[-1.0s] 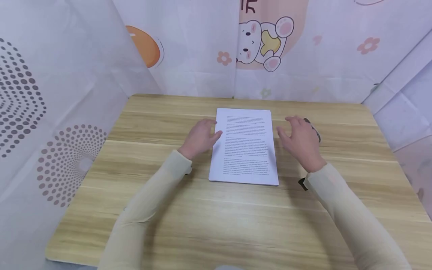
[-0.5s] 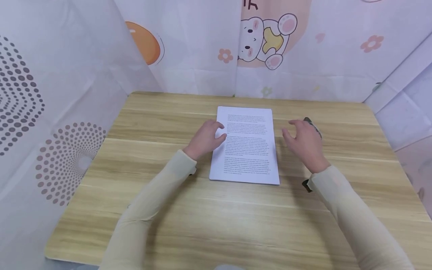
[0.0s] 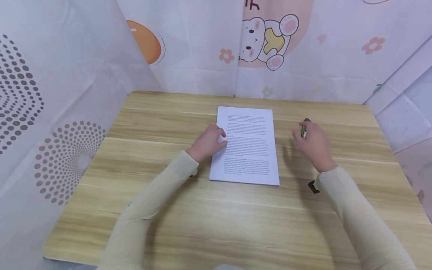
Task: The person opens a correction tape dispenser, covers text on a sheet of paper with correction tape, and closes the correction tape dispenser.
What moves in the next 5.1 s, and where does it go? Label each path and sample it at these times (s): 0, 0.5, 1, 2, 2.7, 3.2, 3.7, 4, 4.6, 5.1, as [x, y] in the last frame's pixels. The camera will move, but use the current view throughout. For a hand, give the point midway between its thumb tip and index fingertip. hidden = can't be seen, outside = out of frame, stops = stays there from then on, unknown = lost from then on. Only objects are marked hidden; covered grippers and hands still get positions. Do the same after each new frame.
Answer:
green and black correction tape dispenser: [307, 130] [307, 130] [307, 130] [311, 133] [310, 132] [310, 132] [313, 131] [311, 131] [305, 132] [297, 133]
small dark dispenser cap: [307, 120] [307, 120] [307, 120] [307, 121] [307, 120] [304, 120] [303, 120] [300, 122] [289, 124] [280, 126]
right hand: [297, 127] [310, 128] [318, 132] [315, 139] [315, 140] [318, 131] [320, 129] [316, 129] [306, 126] [296, 127]

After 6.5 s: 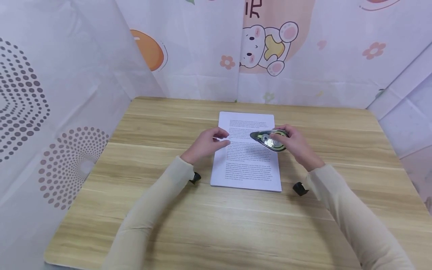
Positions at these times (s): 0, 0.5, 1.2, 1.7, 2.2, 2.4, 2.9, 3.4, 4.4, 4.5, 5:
green and black correction tape dispenser: [271, 140] [264, 141] [259, 142] stops
small dark dispenser cap: [253, 135] [246, 138] [241, 139] [240, 139] [238, 139] stops
left hand: [227, 139] [230, 139] [240, 140] [241, 141] [240, 141] [239, 141] stops
right hand: [272, 132] [264, 135] [258, 137] [256, 137] [253, 140] stops

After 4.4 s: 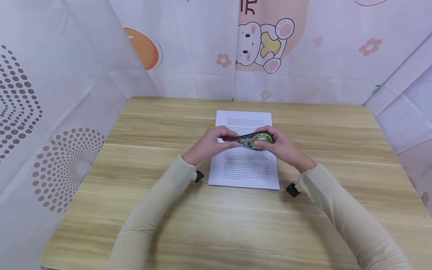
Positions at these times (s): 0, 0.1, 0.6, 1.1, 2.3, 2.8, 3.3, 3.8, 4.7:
green and black correction tape dispenser: [255, 140] [254, 140] [255, 141] [260, 140] [282, 140] [287, 142] stops
small dark dispenser cap: [235, 139] [235, 138] [234, 140] [231, 140] [192, 137] [183, 138] [179, 140] stops
left hand: [238, 142] [237, 142] [237, 143] [233, 144] [191, 136] [181, 136] [177, 139] [176, 140] [171, 133]
right hand: [252, 139] [252, 138] [253, 139] [257, 139] [281, 135] [287, 137] stops

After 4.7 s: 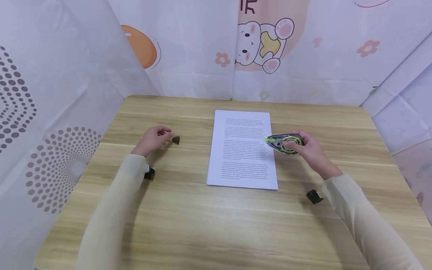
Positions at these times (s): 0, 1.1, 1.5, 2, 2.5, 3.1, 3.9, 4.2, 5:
green and black correction tape dispenser: [285, 143] [286, 143] [286, 142] [286, 143] [285, 143] [284, 144] [283, 145] [282, 145] [274, 149]
left hand: [169, 133] [173, 130] [179, 132] [192, 135] [206, 140] [217, 150] [222, 159] [221, 162] [221, 163]
right hand: [284, 139] [285, 138] [285, 139] [286, 139] [285, 139] [284, 140] [284, 141] [282, 142] [273, 147]

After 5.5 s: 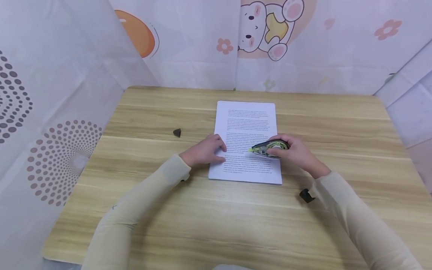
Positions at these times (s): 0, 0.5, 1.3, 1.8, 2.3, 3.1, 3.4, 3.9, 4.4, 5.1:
green and black correction tape dispenser: [270, 149] [259, 149] [247, 151] [241, 150] [240, 150] [239, 150] [236, 150] [233, 149] [235, 149] [245, 151]
right hand: [267, 147] [257, 149] [244, 152] [237, 151] [237, 151] [234, 151] [232, 152] [230, 152] [233, 152] [243, 153]

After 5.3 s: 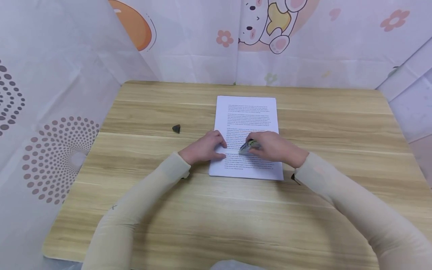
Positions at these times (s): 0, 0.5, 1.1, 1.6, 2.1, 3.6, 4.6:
green and black correction tape dispenser: [249, 147] [253, 147] [256, 147] [260, 144] [265, 143] [273, 128] [270, 123]
left hand: [223, 153] [223, 153] [223, 153] [223, 153] [224, 151] [223, 132] [227, 131]
right hand: [247, 149] [252, 149] [254, 148] [257, 146] [261, 144] [269, 129] [267, 124]

